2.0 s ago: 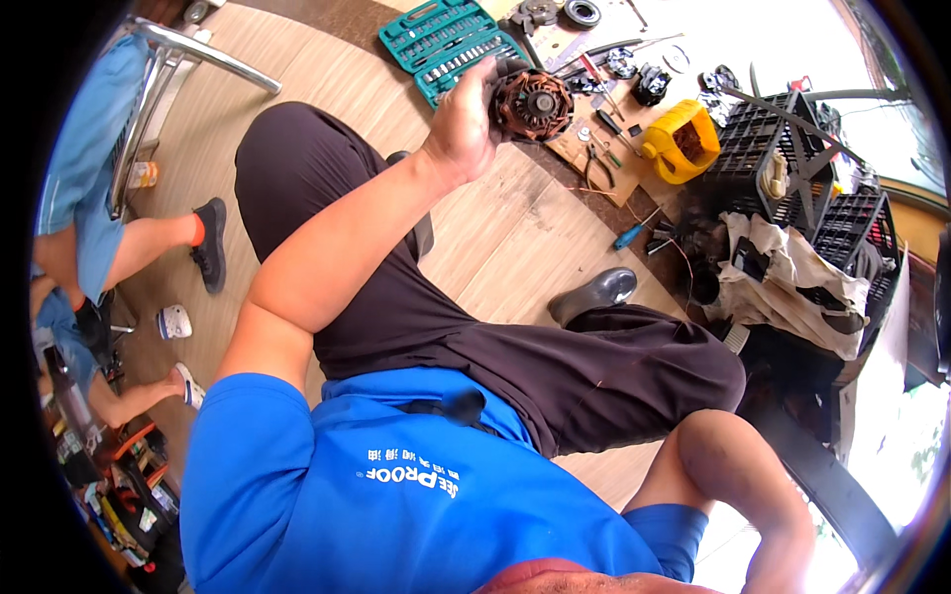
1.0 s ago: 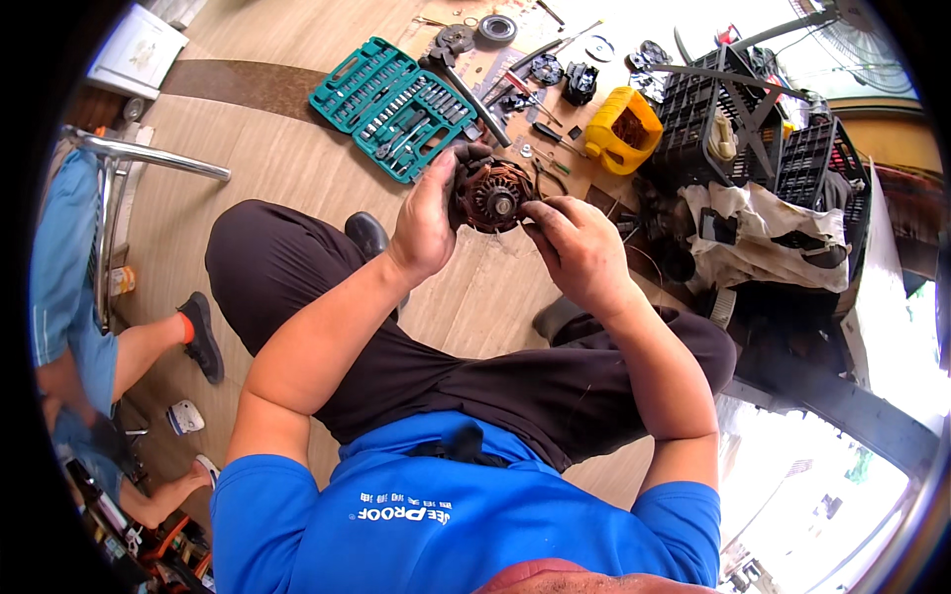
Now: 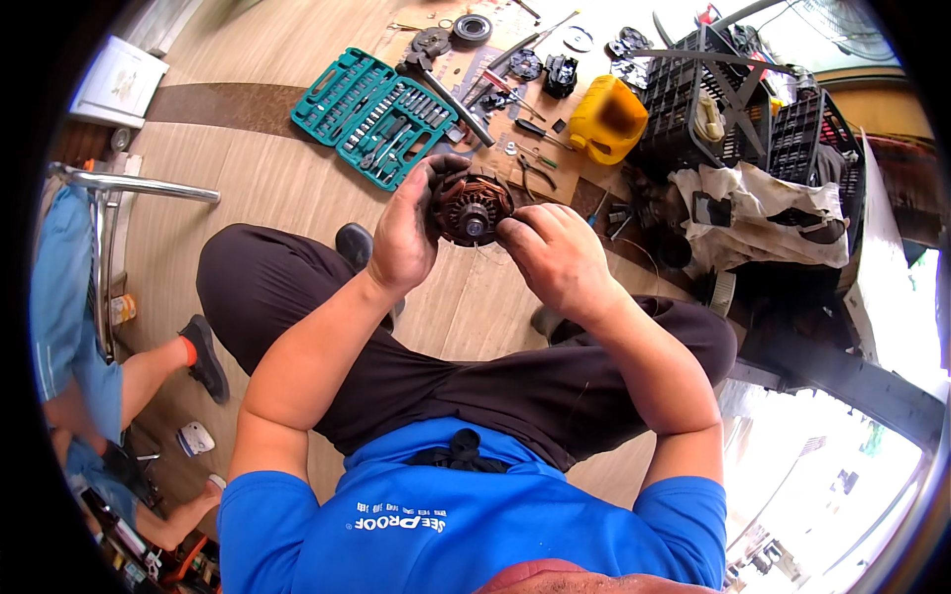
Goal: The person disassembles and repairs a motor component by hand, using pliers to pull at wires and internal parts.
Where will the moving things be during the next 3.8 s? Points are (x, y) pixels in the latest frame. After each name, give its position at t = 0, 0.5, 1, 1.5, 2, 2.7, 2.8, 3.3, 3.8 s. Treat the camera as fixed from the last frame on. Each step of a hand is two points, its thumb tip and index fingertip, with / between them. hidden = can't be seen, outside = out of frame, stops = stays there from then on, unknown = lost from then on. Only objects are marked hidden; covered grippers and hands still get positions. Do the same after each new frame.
copper-wound motor armature: (471, 211) (466, 201) (473, 209) (469, 206) (472, 210) (459, 192) (457, 191) (441, 192) (438, 222)
thin copper wire strand: (495, 254) (492, 253) (491, 264) (492, 260) (490, 268) (517, 261) (515, 259) (510, 283) (504, 309)
left hand: (410, 166)/(460, 159) (412, 159)/(459, 156) (456, 184)/(471, 167) (455, 182)/(466, 167) (461, 185)/(467, 172) (424, 165)/(471, 164) (420, 163)/(469, 164) (399, 154)/(460, 158) (412, 168)/(459, 164)
right hand: (514, 249)/(505, 228) (519, 231)/(516, 212) (512, 240)/(511, 227) (521, 229)/(518, 216) (508, 236)/(512, 233) (514, 212)/(523, 200) (511, 213)/(519, 201) (503, 240)/(511, 219) (499, 234)/(508, 211)

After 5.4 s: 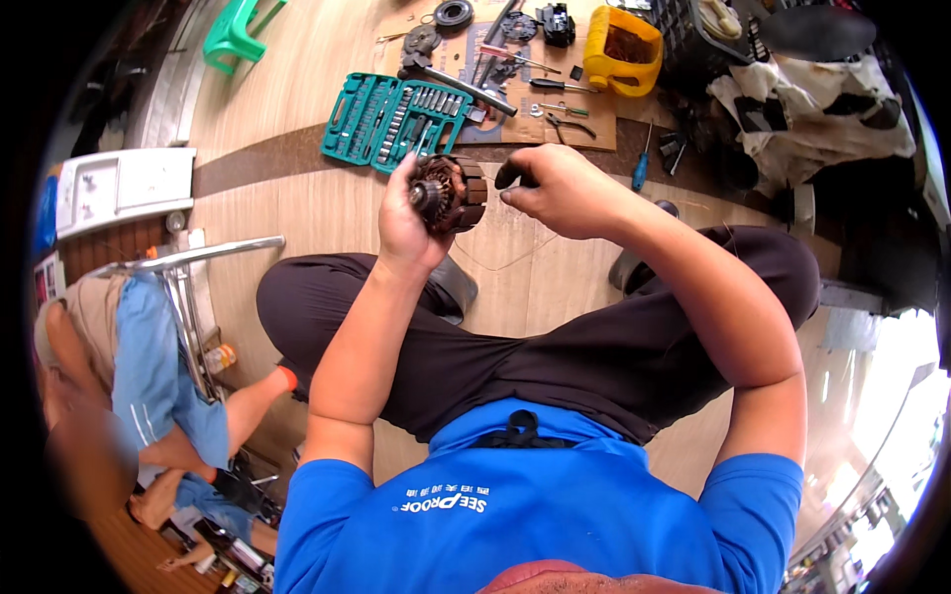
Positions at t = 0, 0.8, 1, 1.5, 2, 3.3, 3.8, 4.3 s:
copper-wound motor armature: (446, 195) (461, 188) (461, 188) (461, 185) (456, 181) (454, 181) (454, 179) (473, 181)
thin copper wire strand: (505, 263) (506, 256) (504, 256) (513, 245) (512, 236) (515, 216) (517, 220) (677, 173)
left hand: (405, 157)/(449, 159) (428, 158)/(447, 155) (430, 158)/(447, 156) (426, 159)/(449, 151) (414, 159)/(451, 146) (412, 165)/(442, 145) (414, 165)/(446, 143) (420, 168)/(447, 146)
right hand: (508, 196)/(514, 183) (523, 211)/(522, 202) (517, 211)/(519, 204) (525, 192)/(509, 184) (512, 188)/(515, 186) (507, 193)/(535, 169) (512, 185)/(524, 171) (507, 192)/(525, 187)

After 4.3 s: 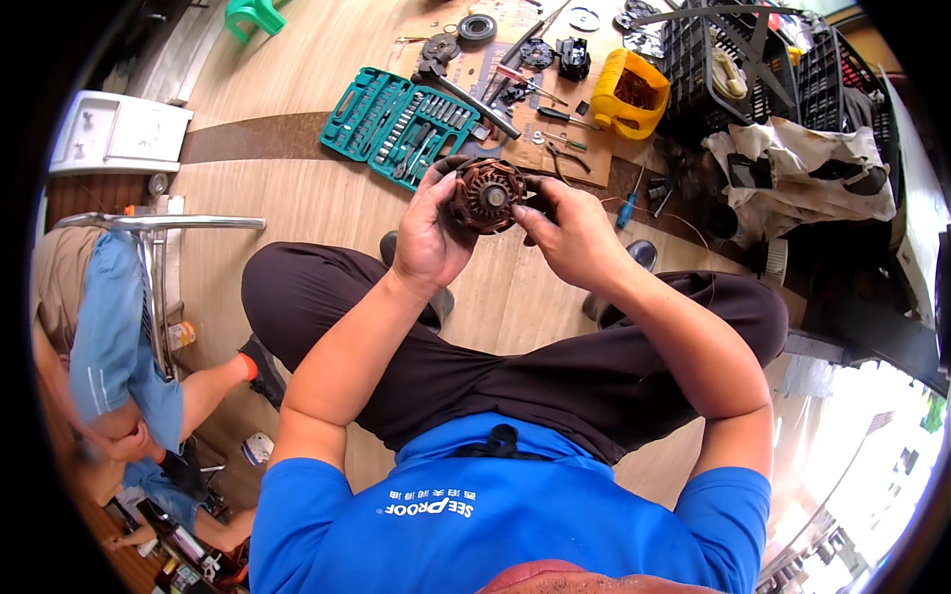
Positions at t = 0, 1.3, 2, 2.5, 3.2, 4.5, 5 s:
copper-wound motor armature: (487, 196) (488, 187) (481, 188) (480, 188) (488, 189) (481, 199) (459, 185)
thin copper wire strand: (676, 218) hidden (628, 337) (623, 340) (611, 342) (598, 326) (585, 341)
left hand: (439, 174)/(468, 157) (445, 171)/(490, 156) (440, 173)/(483, 157) (445, 174)/(476, 156) (453, 183)/(475, 153) (447, 178)/(472, 160) (425, 169)/(451, 151)
right hand: (518, 212)/(534, 210) (526, 194)/(522, 177) (521, 203)/(522, 188) (517, 212)/(530, 189) (494, 234)/(518, 181) (518, 217)/(528, 164) (599, 164)/(614, 161)

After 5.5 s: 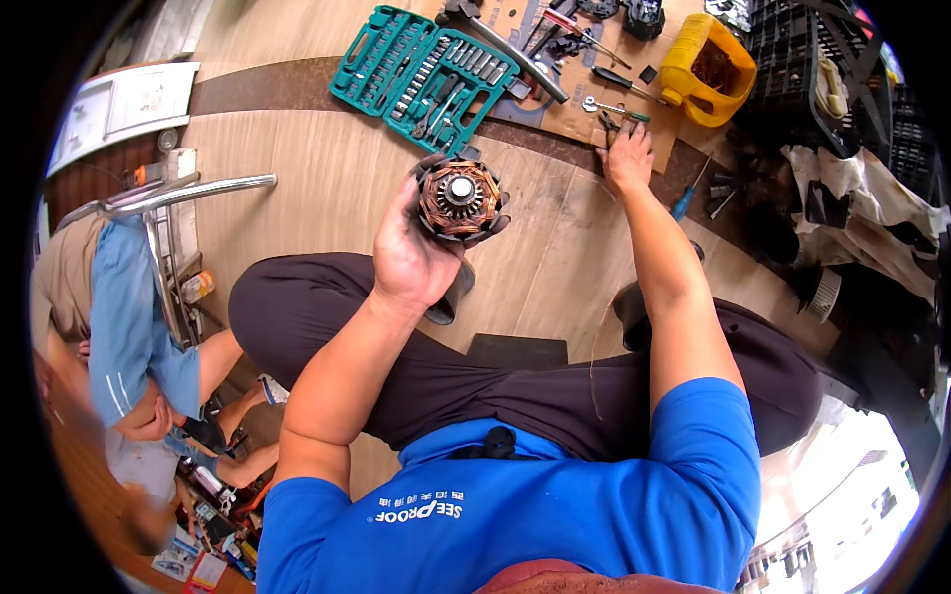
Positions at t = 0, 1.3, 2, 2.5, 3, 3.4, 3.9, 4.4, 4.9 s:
copper-wound motor armature: (458, 200) (440, 223) (476, 230) (475, 237) (494, 257) (466, 232) (472, 235) (477, 239) (469, 235)
dark-handled pliers: (611, 131) outside (436, 500) (422, 509) (447, 496) (412, 509) (427, 500) (436, 488) (440, 495)
left hand: (403, 180)/(451, 156) (372, 188)/(464, 169) (409, 195)/(475, 171) (414, 201)/(478, 183) (437, 223)/(474, 193) (418, 212)/(446, 183) (413, 212)/(456, 184) (436, 213)/(459, 193) (424, 215)/(452, 189)
right hand: (601, 149)/(629, 122) (652, 280)/(668, 228) (586, 279)/(581, 225) (584, 279)/(574, 231) (608, 249)/(607, 203) (580, 274)/(571, 230) (572, 280)/(568, 234) (571, 282)/(566, 235) (572, 279)/(565, 227)

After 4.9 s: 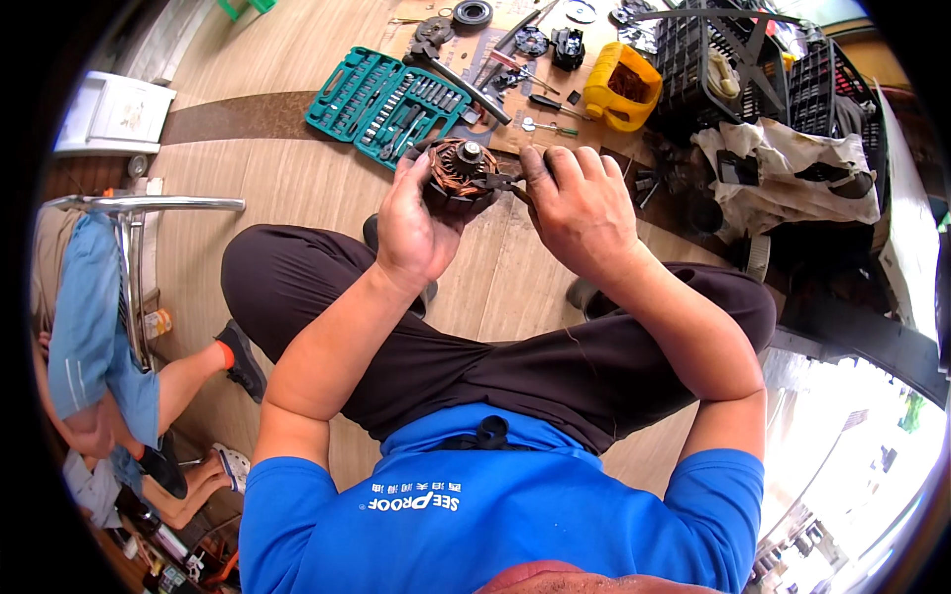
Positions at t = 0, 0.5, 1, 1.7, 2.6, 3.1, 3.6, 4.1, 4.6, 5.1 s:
copper-wound motor armature: (461, 172) (464, 171) (463, 170) (462, 171) (457, 167) (451, 165) (456, 168) (449, 167) (427, 153) (432, 146)
dark-handled pliers: (513, 183) (515, 183) (517, 183) (518, 185) (511, 193) (510, 182) (507, 184) (505, 186) (600, 120) (565, 150)
left hand: (427, 157)/(450, 137) (423, 156)/(458, 135) (421, 152)/(467, 133) (423, 152)/(458, 133) (412, 155)/(432, 125) (416, 155)/(423, 128) (418, 156)/(431, 133) (417, 151)/(444, 134) (387, 142)/(404, 122) (393, 137)/(409, 118)
right hand: (544, 190)/(534, 151) (546, 190)/(536, 150) (549, 193)/(538, 149) (547, 192)/(533, 161) (533, 213)/(522, 179) (540, 190)/(532, 158) (536, 193)/(527, 161) (539, 195)/(537, 181) (582, 126)/(608, 140) (526, 92)/(523, 96)

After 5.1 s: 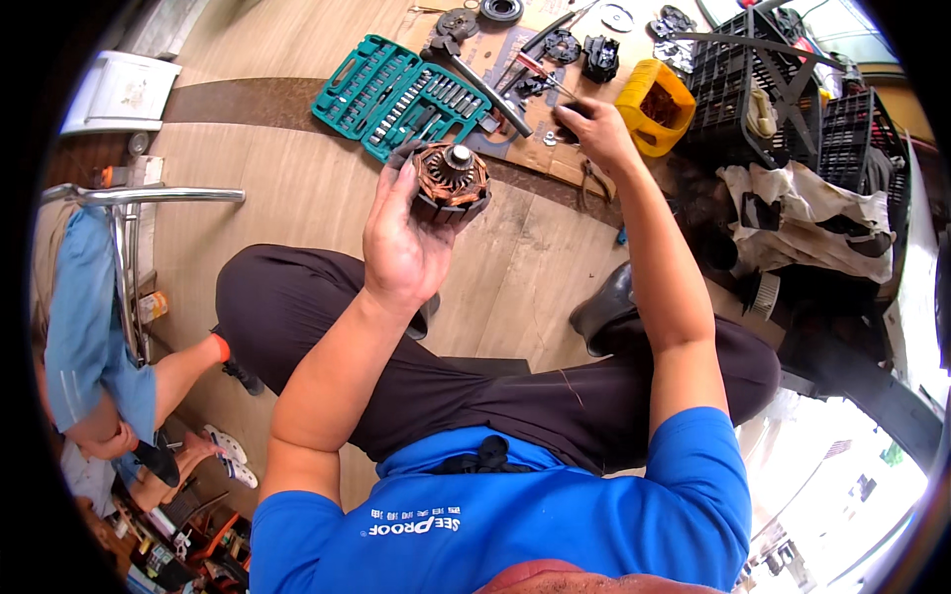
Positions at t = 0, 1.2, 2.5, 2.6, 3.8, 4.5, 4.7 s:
copper-wound motor armature: (450, 180) (489, 201) (530, 214) (530, 216) (513, 213) stops
left hand: (407, 166)/(426, 143) (477, 177)/(477, 155) (504, 170)/(538, 188) (504, 170)/(538, 187) (474, 163)/(524, 176) (465, 195)/(483, 137) (469, 208)/(482, 140)
right hand: (557, 111)/(553, 113) (528, 266)/(537, 250) (557, 219)/(569, 214) (558, 216)/(569, 210) (531, 265)/(551, 256) (534, 267)/(543, 250) (526, 275)/(537, 260)

